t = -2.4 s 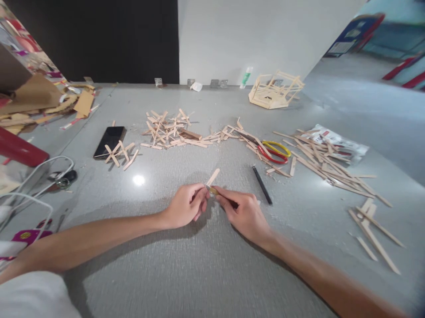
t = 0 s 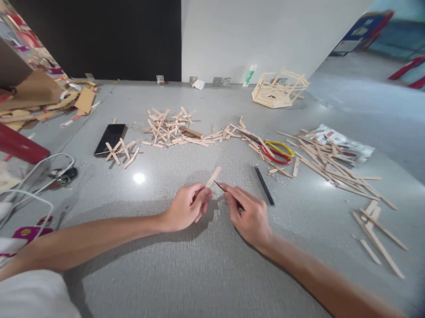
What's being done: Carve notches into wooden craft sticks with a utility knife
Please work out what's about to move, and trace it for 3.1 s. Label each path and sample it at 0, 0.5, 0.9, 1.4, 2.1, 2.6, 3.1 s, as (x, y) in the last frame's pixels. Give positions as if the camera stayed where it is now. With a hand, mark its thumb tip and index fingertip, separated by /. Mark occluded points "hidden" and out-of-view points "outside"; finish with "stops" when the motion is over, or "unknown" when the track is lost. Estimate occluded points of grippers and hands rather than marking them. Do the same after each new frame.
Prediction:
left hand: (211, 188)/(210, 202) (211, 189)/(207, 204) (211, 187)/(210, 201) (211, 188)/(211, 201) (209, 189)/(214, 198) (210, 189)/(206, 207) (213, 189)/(202, 208)

